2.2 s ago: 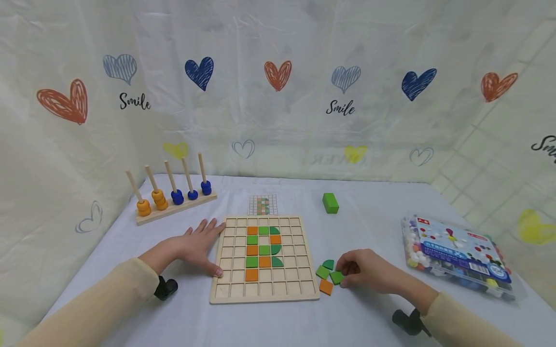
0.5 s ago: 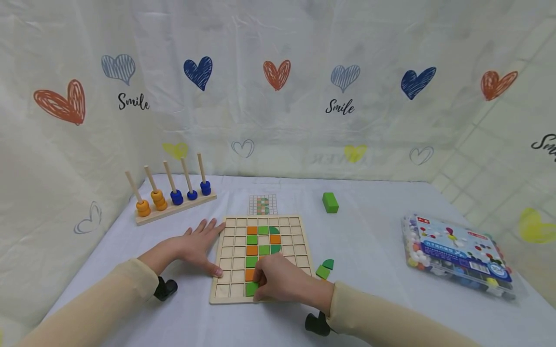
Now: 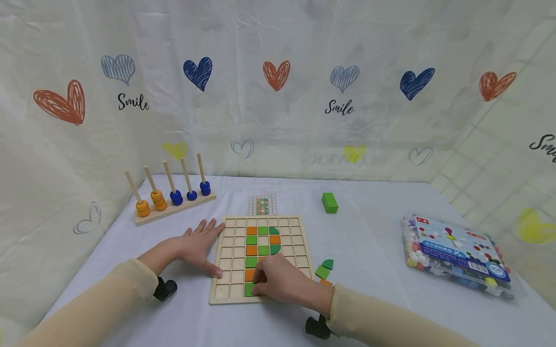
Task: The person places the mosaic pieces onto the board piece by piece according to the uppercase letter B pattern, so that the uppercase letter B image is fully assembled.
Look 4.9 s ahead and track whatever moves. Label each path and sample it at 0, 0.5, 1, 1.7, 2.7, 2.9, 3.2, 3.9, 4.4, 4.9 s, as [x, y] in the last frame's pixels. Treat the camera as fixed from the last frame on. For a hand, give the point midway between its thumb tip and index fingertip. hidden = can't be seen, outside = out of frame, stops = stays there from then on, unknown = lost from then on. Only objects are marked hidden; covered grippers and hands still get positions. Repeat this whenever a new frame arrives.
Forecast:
orange square tile: [325, 282] [325, 282] [325, 282] [325, 282] [326, 287] [327, 287] [330, 287] [294, 276] [270, 288] [266, 288]
right hand: [259, 293] [259, 293] [263, 290] [319, 266] [334, 294] [335, 292] [339, 291] [302, 282] [279, 294] [274, 295]

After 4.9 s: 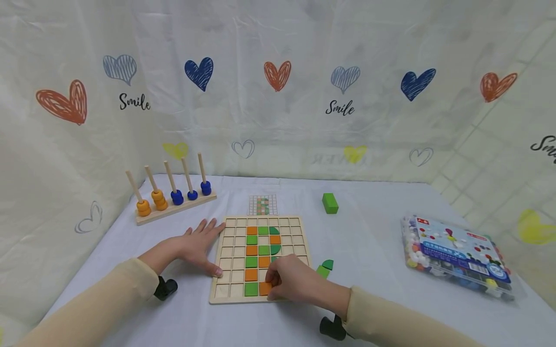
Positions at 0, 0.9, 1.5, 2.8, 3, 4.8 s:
light green square tile: [323, 272] [323, 272] hidden [325, 275] [325, 276] [277, 274]
right hand: [274, 295] [273, 292] [301, 271] [332, 279] [333, 280] [285, 278]

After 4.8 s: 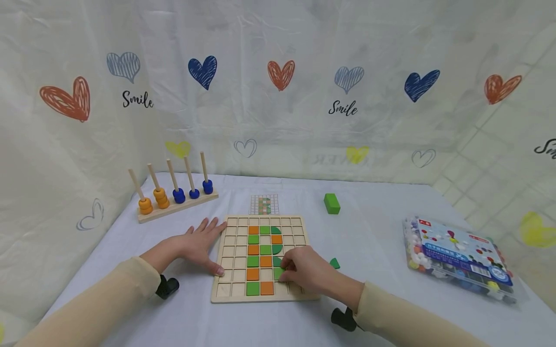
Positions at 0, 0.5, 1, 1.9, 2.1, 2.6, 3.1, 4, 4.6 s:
dark green quarter-circle tile: [334, 263] [334, 263] [334, 263] [334, 263] [333, 264] [333, 263] [333, 262] [316, 254] [290, 273]
right hand: [287, 278] [288, 276] [287, 278] [334, 258] [340, 263] [340, 267] [343, 268] [320, 259] [298, 270]

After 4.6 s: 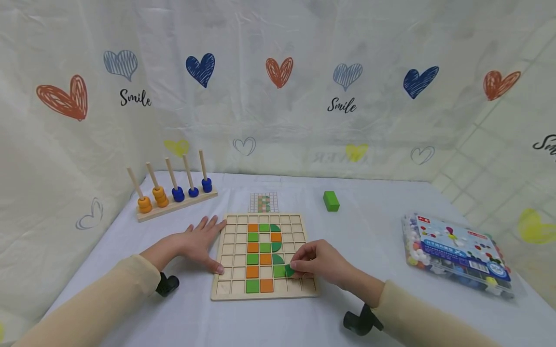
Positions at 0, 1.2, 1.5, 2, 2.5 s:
dark green quarter-circle tile: [289, 271] [280, 285] stops
right hand: [297, 267] [287, 285] [287, 286] stops

